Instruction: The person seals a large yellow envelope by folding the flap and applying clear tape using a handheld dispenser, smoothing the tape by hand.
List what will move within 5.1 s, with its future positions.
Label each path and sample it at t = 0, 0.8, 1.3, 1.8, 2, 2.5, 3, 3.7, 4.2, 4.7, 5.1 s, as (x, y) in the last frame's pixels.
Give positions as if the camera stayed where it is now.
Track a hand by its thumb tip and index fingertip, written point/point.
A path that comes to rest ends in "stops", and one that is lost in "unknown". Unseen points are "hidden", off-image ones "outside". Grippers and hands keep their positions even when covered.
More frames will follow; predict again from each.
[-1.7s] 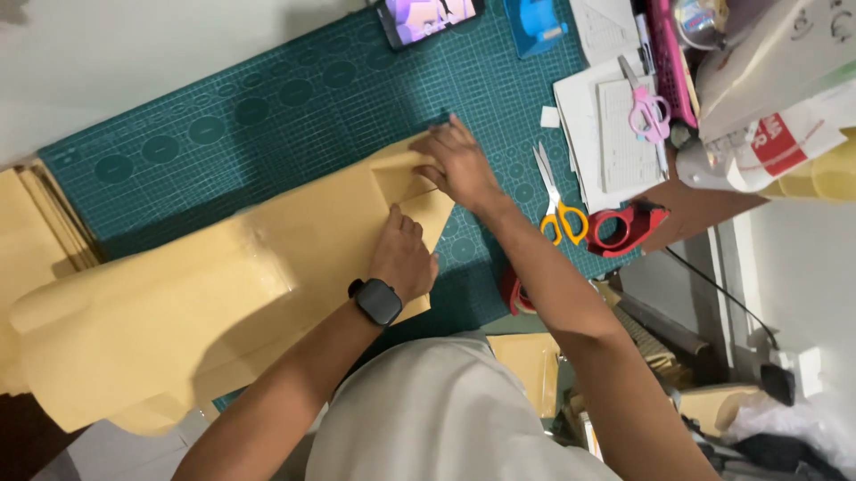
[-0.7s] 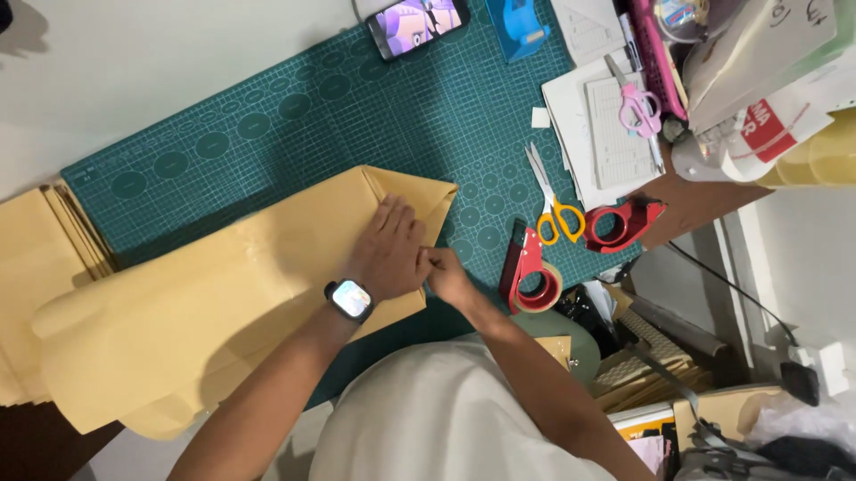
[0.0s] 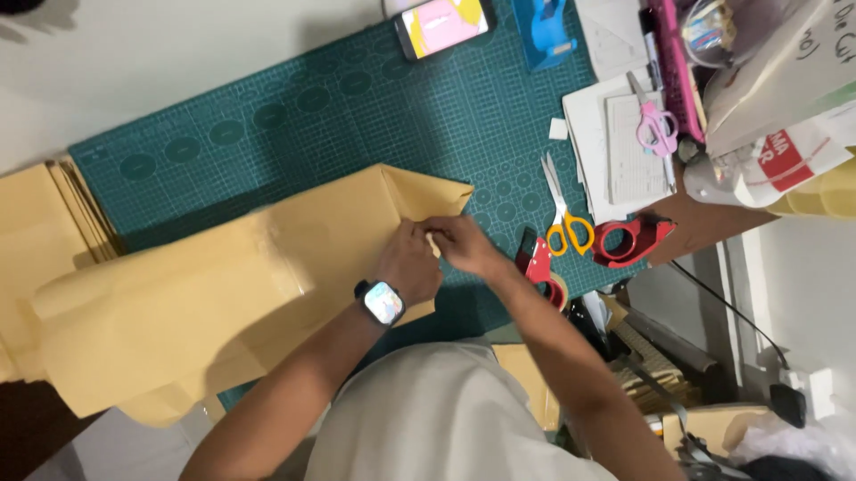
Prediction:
large yellow envelope parcel: (246, 291) (247, 291) (247, 292) (247, 295) (245, 294) (240, 295) (243, 303) (265, 287) (270, 269) (234, 261) (231, 265)
red tape dispenser with clear tape roll: (542, 274) (542, 274) (542, 274) (542, 274) (542, 274) (542, 274) (542, 274) (560, 280) (516, 135) (389, 103) (373, 80)
left hand: (437, 266)/(419, 267) (433, 266)/(411, 267) (432, 265)/(412, 267) (436, 269)/(418, 265) (440, 274)/(428, 265) (433, 265)/(432, 266) (432, 254)/(437, 238) (422, 259)/(414, 247) (424, 253)/(413, 243) (423, 245)/(417, 235) (419, 247)/(416, 239)
right hand: (434, 230)/(414, 224) (443, 209)/(461, 180) (464, 199)/(454, 183) (440, 198)/(441, 188) (425, 207)/(422, 196) (401, 216)/(396, 208) (436, 226)/(422, 200) (513, 293)/(539, 280) (491, 197)/(509, 154) (423, 152)/(398, 137) (403, 124)/(380, 135)

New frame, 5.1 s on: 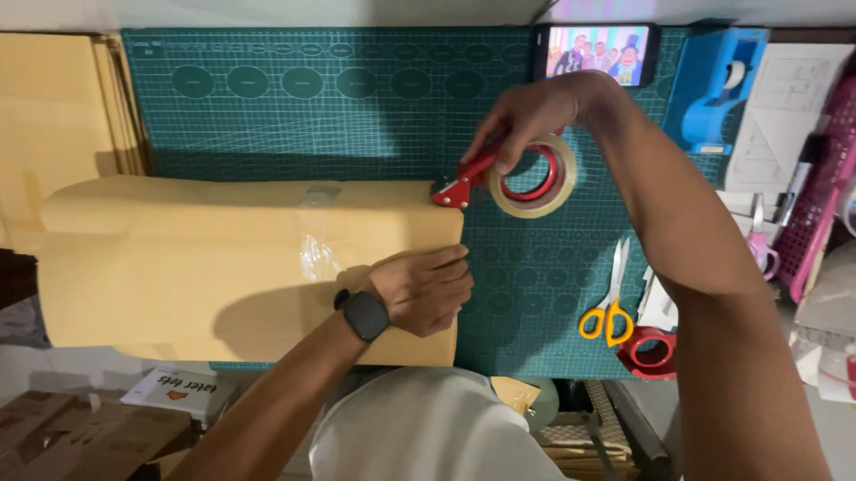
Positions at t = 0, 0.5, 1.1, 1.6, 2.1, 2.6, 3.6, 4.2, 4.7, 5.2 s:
large yellow envelope parcel: (262, 270) (281, 275) (295, 299) (294, 308) (308, 298) (310, 309) (344, 328) (291, 265) (366, 288) (302, 274)
red tape dispenser with clear tape roll: (515, 176) (502, 260) (496, 322) (495, 369) (456, 408) (447, 407) (578, 318) (530, 217) (500, 336) (477, 382)
left hand: (461, 307)/(460, 293) (458, 303)/(457, 287) (456, 305)/(459, 290) (462, 302)/(474, 286) (463, 295)/(454, 281) (460, 403)/(444, 363) (569, 250)/(554, 257) (408, 181)/(385, 179) (506, 182)/(514, 175) (468, 344)/(436, 337)
right hand: (501, 174)/(468, 166) (499, 256)/(498, 217) (495, 313)/(490, 278) (490, 359)/(487, 321) (453, 404)/(464, 366) (436, 392)/(435, 359) (545, 334)/(570, 303) (520, 219)/(505, 191) (488, 337)/(489, 303) (462, 366)/(458, 343)

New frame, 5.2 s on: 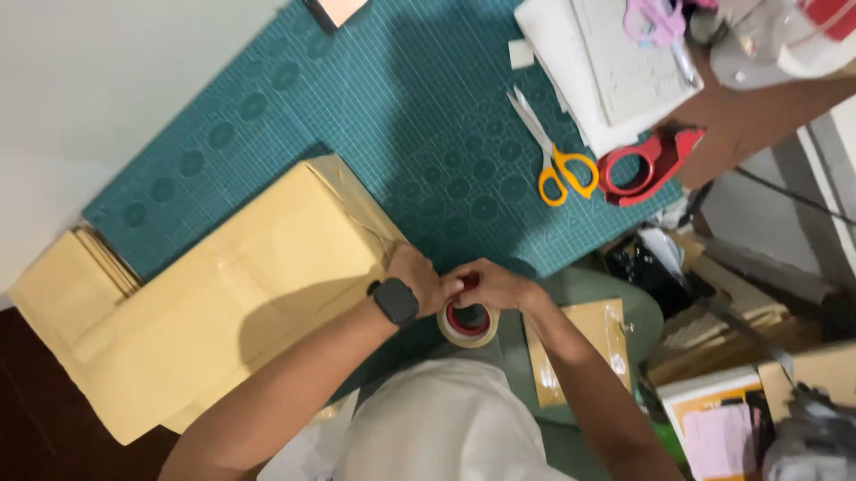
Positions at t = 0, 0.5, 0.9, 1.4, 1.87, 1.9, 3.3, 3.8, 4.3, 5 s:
large yellow envelope parcel: (249, 297) (238, 307) (238, 307) (238, 307) (253, 301) (253, 301) (253, 314) (253, 314) (232, 300) (238, 296)
red tape dispenser with clear tape roll: (467, 310) (510, 324) (473, 252) (334, 104) (423, 216) (430, 226) (332, 144) (383, 149) (441, 275) (464, 358)
left hand: (449, 284)/(421, 295) (430, 288)/(429, 277) (444, 208)/(449, 210) (292, 90)/(298, 91) (275, 196)/(264, 205) (267, 187)/(256, 198) (261, 91)/(292, 116) (249, 176)/(251, 186) (366, 207)/(364, 203) (409, 320)/(406, 303)
right hand: (453, 306)/(442, 289) (498, 321)/(485, 295) (482, 287)/(482, 245) (337, 121)/(318, 79) (422, 214)/(410, 188) (429, 228)/(418, 201) (356, 187)/(343, 139) (376, 142)/(362, 130) (440, 276)/(422, 249) (454, 356)/(435, 340)

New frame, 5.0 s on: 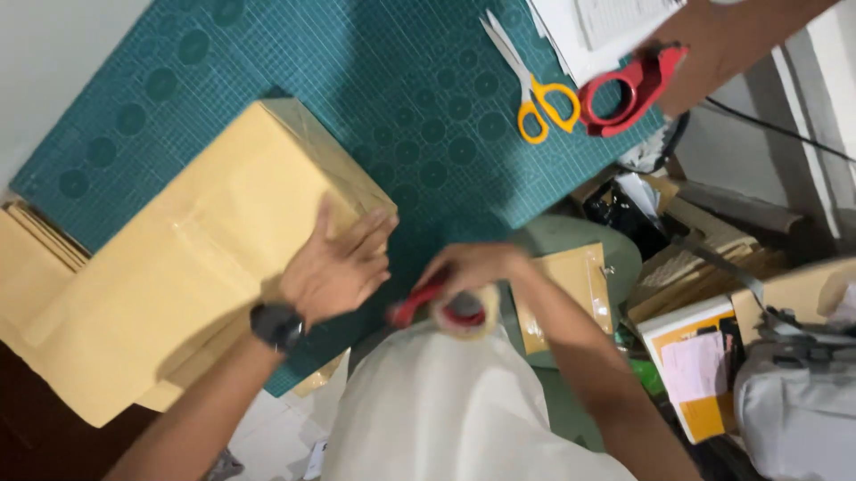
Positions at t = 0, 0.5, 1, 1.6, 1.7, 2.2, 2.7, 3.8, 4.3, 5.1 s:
large yellow envelope parcel: (207, 261) (222, 273) (230, 283) (224, 281) (220, 288) (257, 283) (259, 289) (214, 262) (212, 261) (210, 268)
red tape dispenser with clear tape roll: (452, 305) (305, 72) (322, 70) (305, 62) (315, 79) (228, 54) (209, 74) (455, 239) (419, 280) (432, 264)
left hand: (393, 268)/(388, 252) (371, 265)/(384, 248) (369, 255)/(375, 240) (363, 258)/(375, 245) (349, 268)/(363, 246) (276, 318)/(263, 294) (269, 320)/(257, 291) (261, 334)/(227, 300) (268, 341)/(234, 306) (215, 346)/(207, 324)
right hand: (442, 303)/(421, 290) (322, 86)/(334, 53) (340, 83)/(340, 55) (329, 67)/(332, 32) (332, 75)/(331, 39) (228, 56)/(205, 51) (201, 69)/(192, 69) (467, 240)/(494, 216) (424, 283)/(452, 269) (440, 262)/(477, 256)

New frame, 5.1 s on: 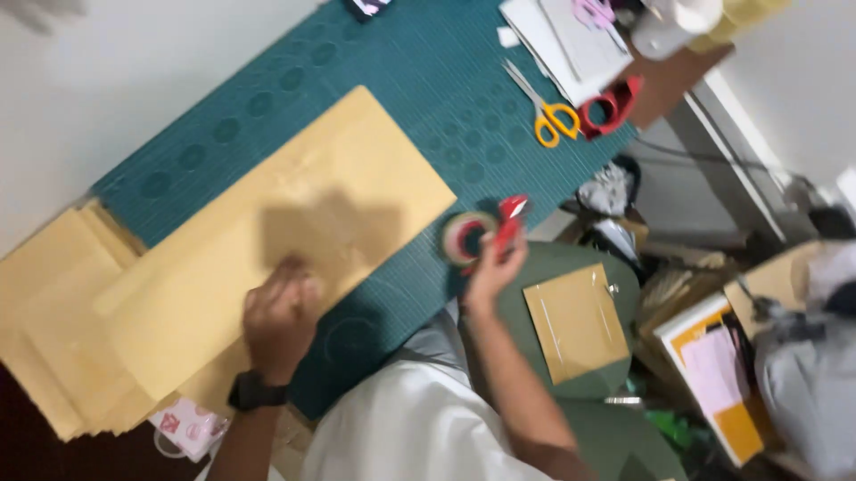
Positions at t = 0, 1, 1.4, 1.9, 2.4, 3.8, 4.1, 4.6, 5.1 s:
large yellow envelope parcel: (284, 243) (276, 246) (281, 214) (316, 220) (311, 221) (299, 217) (296, 205) (298, 222) (315, 219)
red tape dispenser with clear tape roll: (481, 235) (517, 175) stops
left hand: (312, 280)/(304, 261) (254, 129)/(279, 173) (213, 156)/(247, 187) (288, 280)/(306, 261) (387, 236)/(386, 194) (404, 219)/(411, 183) (405, 221)/(413, 184) (436, 274)/(431, 251) (425, 274)/(421, 255)
right hand: (487, 236)/(517, 229) (407, 193)/(385, 193) (362, 107)/(340, 124) (272, 77)/(265, 117) (493, 231)/(514, 228) (454, 216)/(446, 233) (433, 199)/(422, 215) (433, 229)/(424, 231) (444, 218)/(460, 174)

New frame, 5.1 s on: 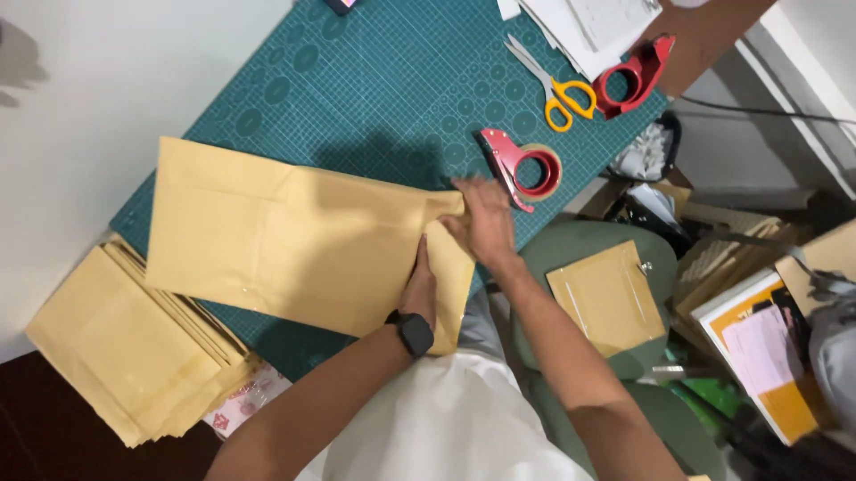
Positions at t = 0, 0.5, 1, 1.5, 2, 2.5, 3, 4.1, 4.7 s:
large yellow envelope parcel: (308, 243) (310, 241) (309, 247) (308, 244) (303, 240) (301, 241) (298, 238) (294, 237) (290, 236)
left hand: (424, 288)/(420, 267) (431, 287)/(423, 268) (439, 264)/(453, 240) (430, 290)/(423, 270) (427, 286)/(422, 267) (432, 275)/(425, 257) (430, 290)/(421, 259) (432, 272)/(424, 268) (423, 278)/(419, 272)
right hand: (443, 223)/(455, 177) (443, 251)/(439, 225) (429, 274)/(422, 270) (463, 249)/(451, 241) (428, 266)/(427, 235) (434, 361)/(431, 319) (414, 279)/(418, 276) (423, 293)/(430, 280) (444, 273)/(465, 256)

